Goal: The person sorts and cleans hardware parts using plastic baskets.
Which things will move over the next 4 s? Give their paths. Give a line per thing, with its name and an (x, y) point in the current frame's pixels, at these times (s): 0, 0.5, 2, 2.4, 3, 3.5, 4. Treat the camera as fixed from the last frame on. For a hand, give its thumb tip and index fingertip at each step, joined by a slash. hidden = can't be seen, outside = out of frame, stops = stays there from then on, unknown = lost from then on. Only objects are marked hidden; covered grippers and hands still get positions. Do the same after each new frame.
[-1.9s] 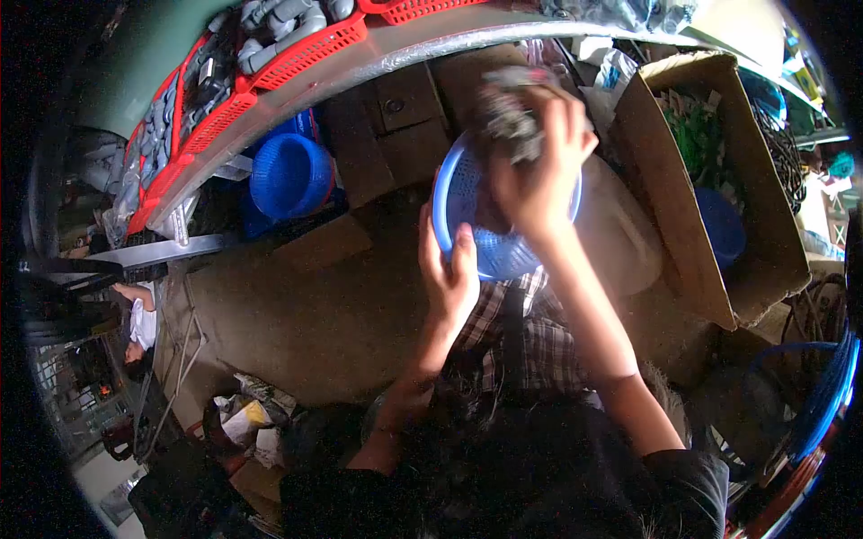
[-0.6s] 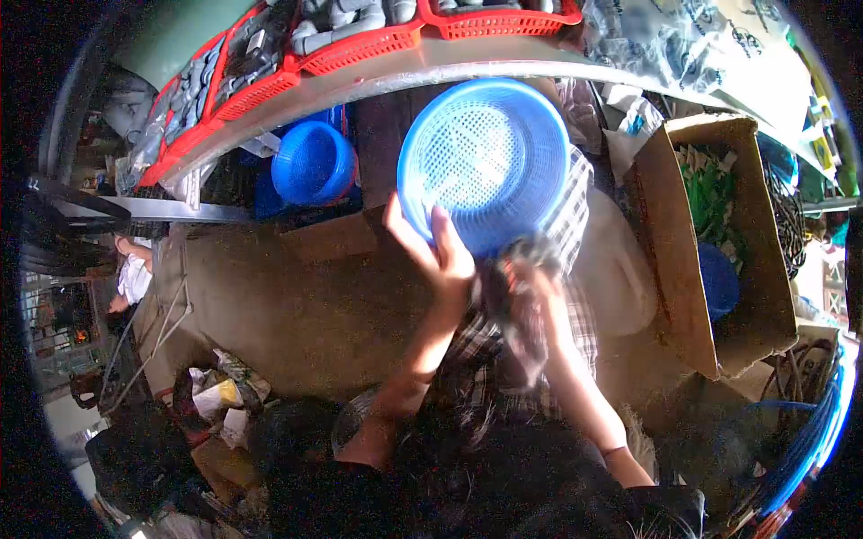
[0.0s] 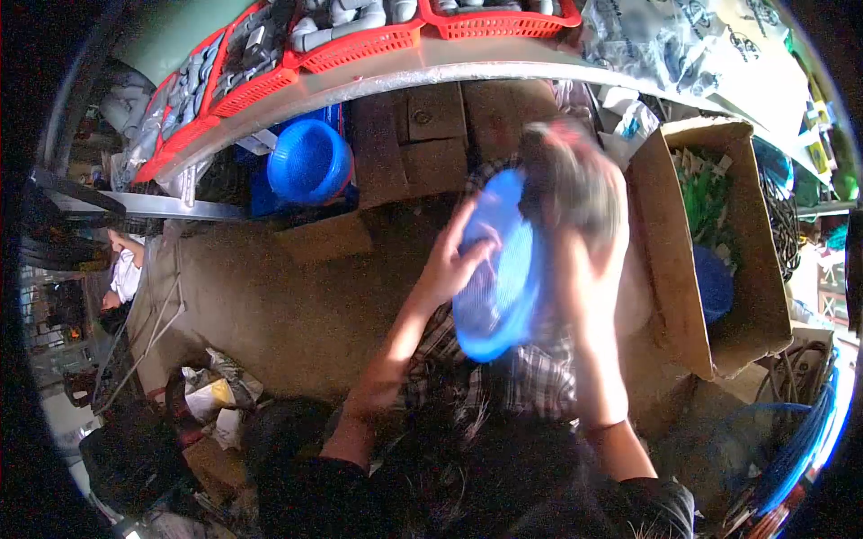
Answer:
dark patterned cleaning rag: (569, 189) (487, 217) (761, 299) (758, 289) (752, 274) (593, 299) (495, 242)
round blue plastic basket: (502, 263) (431, 219) (308, 158) stops
round blue plastic basket: (711, 283) (711, 283) (711, 283) (709, 271) (731, 242) (556, 168) (472, 158)
left hand: (496, 247)/(478, 197) (473, 230)/(456, 199) (335, 174)/(320, 166) (335, 180)/(318, 164) (362, 174)/(349, 157) (452, 184)/(489, 167) (443, 188)/(472, 182)
right hand: (550, 202)/(571, 156) (476, 241)/(491, 201) (749, 286)/(757, 274) (703, 283)/(705, 289) (744, 271)/(754, 263) (611, 244)/(605, 234) (502, 278)/(527, 199)

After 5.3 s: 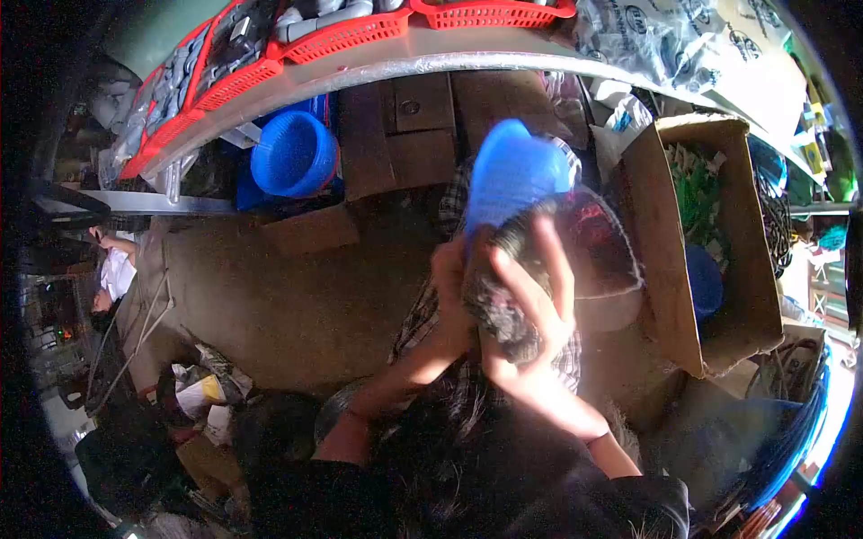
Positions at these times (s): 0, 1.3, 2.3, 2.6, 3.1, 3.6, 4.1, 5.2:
dark patterned cleaning rag: (546, 263) (626, 254) (542, 235) (560, 250) (608, 242) (606, 258) (537, 275) (742, 306)
round blue plastic basket: (515, 182) (493, 218) (517, 226) (544, 227) (533, 231) (509, 285) (497, 136) (285, 151)
left hand: (480, 260)/(471, 244) (441, 239)/(429, 204) (494, 230)/(486, 191) (510, 260)/(515, 219) (521, 290)/(545, 230) (522, 292)/(556, 227) (490, 185)/(461, 139) (326, 162)/(289, 141)
right hand: (487, 314)/(503, 253) (686, 227)/(665, 201) (553, 254)/(568, 205) (562, 264)/(574, 250) (634, 214)/(653, 192) (594, 260)/(630, 216) (539, 240)/(528, 231) (734, 304)/(744, 291)

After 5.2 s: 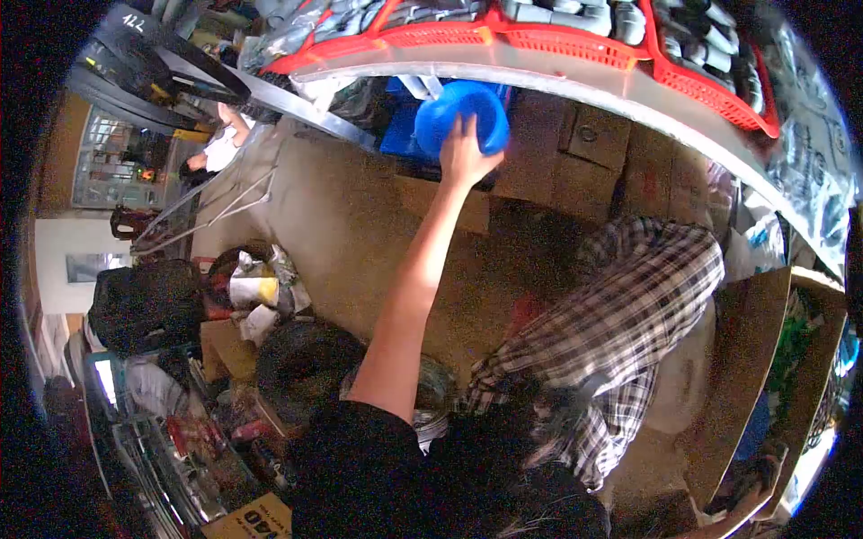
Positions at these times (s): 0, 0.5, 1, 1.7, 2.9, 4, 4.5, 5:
dark patterned cleaning rag: (766, 469) hidden hidden (755, 469) (778, 503) (693, 288) (663, 332) (680, 278)
round blue plastic basket: (752, 424) (752, 424) (752, 424) (769, 419) hidden (690, 310) (698, 328) (706, 334)
left hand: (500, 152)/(470, 114) (492, 154)/(472, 115) (517, 162)/(479, 120) (552, 215)/(530, 173) (591, 258)/(579, 200) (650, 291)/(648, 253) (654, 320)/(665, 270) (644, 330)/(664, 281)
right hand: (762, 464)/(775, 456) (752, 434)/(763, 427) (755, 451)/(766, 445) (748, 436)/(754, 440) (785, 456)/(794, 449) (676, 288)/(690, 269) (645, 351)/(676, 334) (654, 303)/(692, 270)

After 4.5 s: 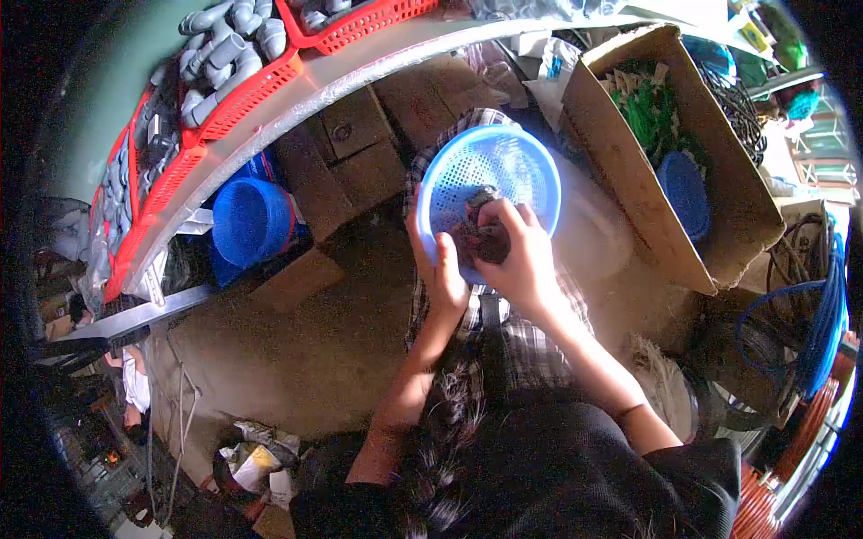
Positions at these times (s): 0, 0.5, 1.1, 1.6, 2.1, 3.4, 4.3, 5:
dark patterned cleaning rag: (483, 229) (436, 184) (560, 208) (493, 162) (424, 243) (502, 231) hidden hidden
round blue plastic basket: (488, 202) (508, 196) (487, 233) (397, 215) (397, 168) (262, 223) (242, 223) (243, 223)
round blue plastic basket: (682, 195) (682, 195) (682, 195) (682, 195) (682, 195) (682, 195) (682, 195) (677, 173)
left hand: (438, 239)/(427, 189) (455, 247)/(437, 196) (416, 247)/(430, 190) (346, 248)/(308, 198) (410, 280)/(308, 242) (275, 259)/(267, 265) (277, 230)/(251, 216) (346, 243)/(319, 214)
right hand: (486, 256)/(493, 219) (442, 221)/(431, 170) (548, 193)/(558, 159) (470, 177)/(485, 135) (406, 243)/(418, 200) (523, 244)/(503, 227) (722, 236)/(727, 214) (689, 208)/(697, 187)

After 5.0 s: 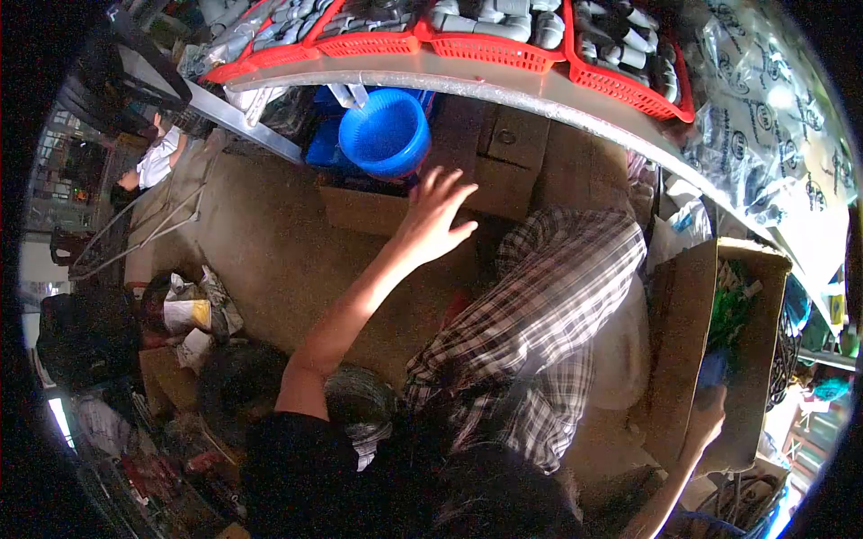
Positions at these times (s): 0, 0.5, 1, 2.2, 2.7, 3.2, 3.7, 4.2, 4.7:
dark patterned cleaning rag: hidden (650, 374) (645, 325) (587, 435) (599, 409) (615, 410) (641, 395) (643, 386) (591, 369)
round blue plastic basket: (713, 369) (654, 268) (595, 227) (502, 171) (540, 198) (530, 195) (527, 193) (526, 191) (529, 204)
round blue plastic basket: hidden hidden hidden (551, 353) (571, 353) (567, 349) stops
left hand: (470, 224)/(471, 185) (594, 232)/(618, 229) (541, 218)/(561, 205) (422, 174)/(421, 139) (455, 172)/(491, 156) (451, 174)/(489, 164) (503, 214)/(492, 170) (511, 224)/(499, 179) (450, 233)/(473, 168)
right hand: (703, 400)/(720, 389) (685, 358)/(694, 340) (646, 340)/(674, 312) (592, 446)/(586, 399) (596, 420)/(599, 377) (609, 427)/(617, 378) (634, 409)/(654, 354) (638, 403)/(660, 350) (586, 402)/(603, 339)

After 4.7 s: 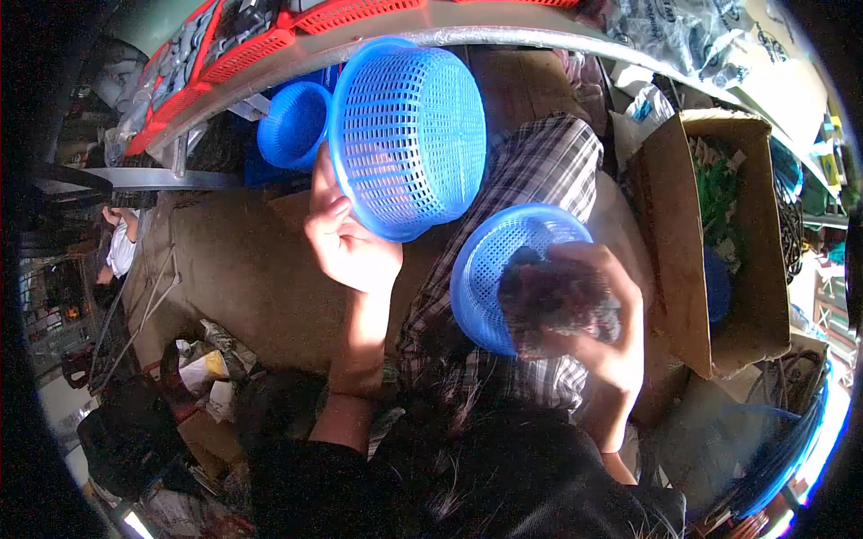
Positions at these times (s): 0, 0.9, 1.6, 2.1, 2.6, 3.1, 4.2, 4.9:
dark patterned cleaning rag: (557, 299) (503, 305) (472, 348) (474, 335) stops
round blue plastic basket: (407, 139) (383, 144) (371, 145) (368, 130) (373, 139) (389, 148) (368, 153) (347, 159)
round blue plastic basket: (522, 279) (527, 275) (483, 303) (486, 296) stops
left hand: (328, 205)/(343, 128) (371, 177)/(365, 144) (366, 170)/(364, 150) (385, 162)/(348, 127) (401, 174)/(373, 136) (407, 181)/(374, 135) (421, 189)/(393, 160) (414, 193)/(367, 160)
right hand: (563, 340)/(562, 259) (501, 321)/(500, 262) (480, 362)/(454, 325) (471, 351)/(462, 305) (473, 345)/(466, 302) (475, 344)/(466, 301) (471, 344)/(466, 300) (478, 348)/(466, 300)

